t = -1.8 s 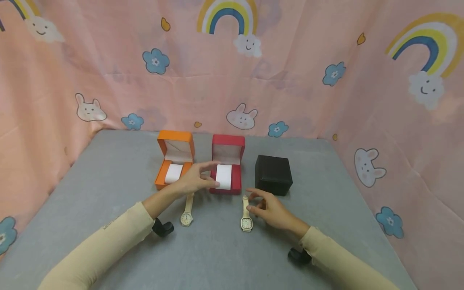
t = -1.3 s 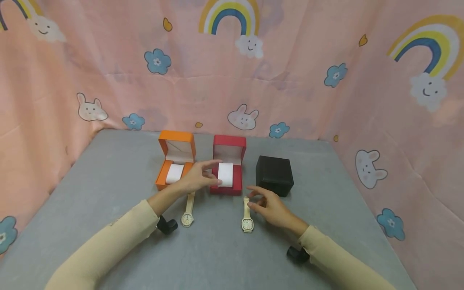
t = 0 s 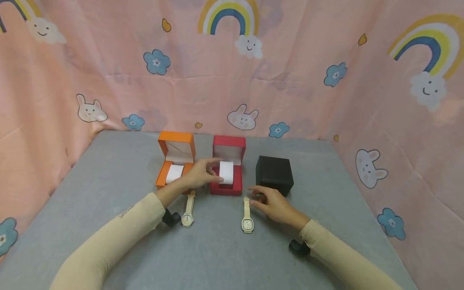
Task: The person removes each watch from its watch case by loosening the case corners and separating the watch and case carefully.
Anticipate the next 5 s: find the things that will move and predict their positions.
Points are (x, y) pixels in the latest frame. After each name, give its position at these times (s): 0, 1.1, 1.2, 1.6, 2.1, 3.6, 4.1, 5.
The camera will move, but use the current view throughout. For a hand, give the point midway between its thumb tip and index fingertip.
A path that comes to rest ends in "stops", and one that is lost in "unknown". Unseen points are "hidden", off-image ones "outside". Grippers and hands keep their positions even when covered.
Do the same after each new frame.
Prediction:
left hand: (230, 169) (233, 173) (232, 174) (233, 175) (233, 171) (254, 165) (260, 166) (272, 168)
right hand: (255, 195) (254, 195) (254, 195) (254, 195) (258, 192) (287, 172) (292, 169) (298, 173)

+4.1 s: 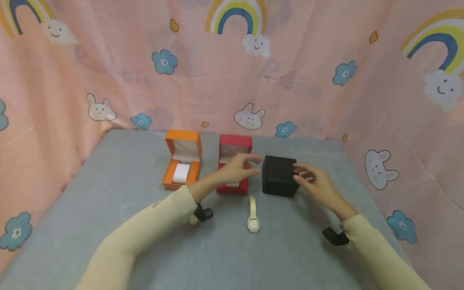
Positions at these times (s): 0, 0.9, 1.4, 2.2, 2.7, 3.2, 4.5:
left hand: (267, 166) (279, 168) stops
right hand: (299, 169) (305, 173) (299, 174) (295, 176) stops

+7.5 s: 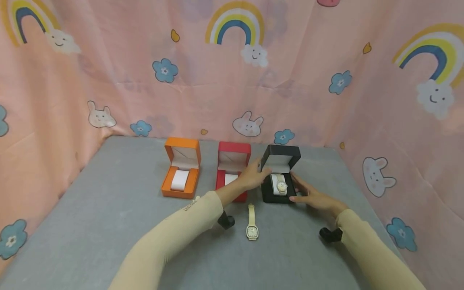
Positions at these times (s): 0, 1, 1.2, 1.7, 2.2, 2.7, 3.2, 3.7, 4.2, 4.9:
left hand: (273, 162) (268, 174) (270, 177) (277, 182) stops

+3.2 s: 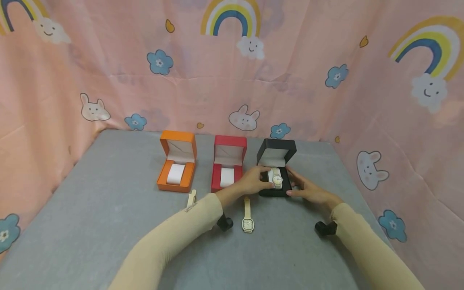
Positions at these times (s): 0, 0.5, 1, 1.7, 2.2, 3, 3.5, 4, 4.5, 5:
left hand: (279, 176) (278, 176) (278, 175) (277, 176) (277, 178) (280, 175) (279, 171) (278, 170) (276, 169) (273, 169)

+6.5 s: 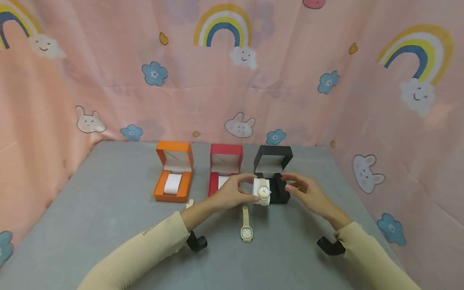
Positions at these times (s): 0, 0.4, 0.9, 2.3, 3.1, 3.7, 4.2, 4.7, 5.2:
cream watch with round face: (264, 193) (266, 195) (268, 195) (264, 199) (261, 198) (262, 196) (261, 199) (260, 201) (257, 199)
white watch cushion: (260, 190) (261, 192) (262, 192) (259, 196) (256, 195) (256, 193) (255, 195) stops
left hand: (264, 187) (266, 190) (268, 189) (263, 194) (260, 193) (261, 191) (260, 193) stops
right hand: (288, 179) (276, 187) (267, 192) (264, 197) (262, 195) stops

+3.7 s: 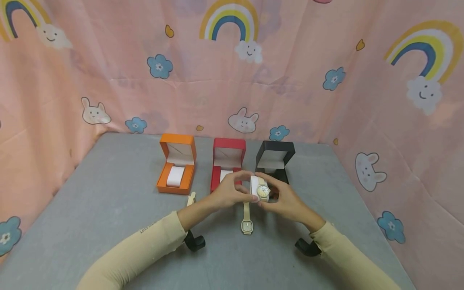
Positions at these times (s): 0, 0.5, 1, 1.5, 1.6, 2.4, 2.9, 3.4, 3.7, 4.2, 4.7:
cream watch with round face: (263, 191) (263, 194) (261, 196) (259, 194) (259, 194) (259, 194) (256, 192) (255, 191) (255, 189) stops
white watch cushion: (257, 188) (256, 190) (256, 191) (253, 190) (253, 190) (252, 189) (249, 187) (247, 187) (247, 184) stops
left hand: (262, 186) (262, 188) (261, 189) (259, 188) (258, 189) (258, 187) (254, 186) (252, 184) (252, 182) (250, 178) (249, 179)
right hand: (262, 187) (262, 190) (263, 192) (262, 191) (261, 191) (258, 189) (257, 189) (257, 188) (257, 185) (253, 182) (253, 183)

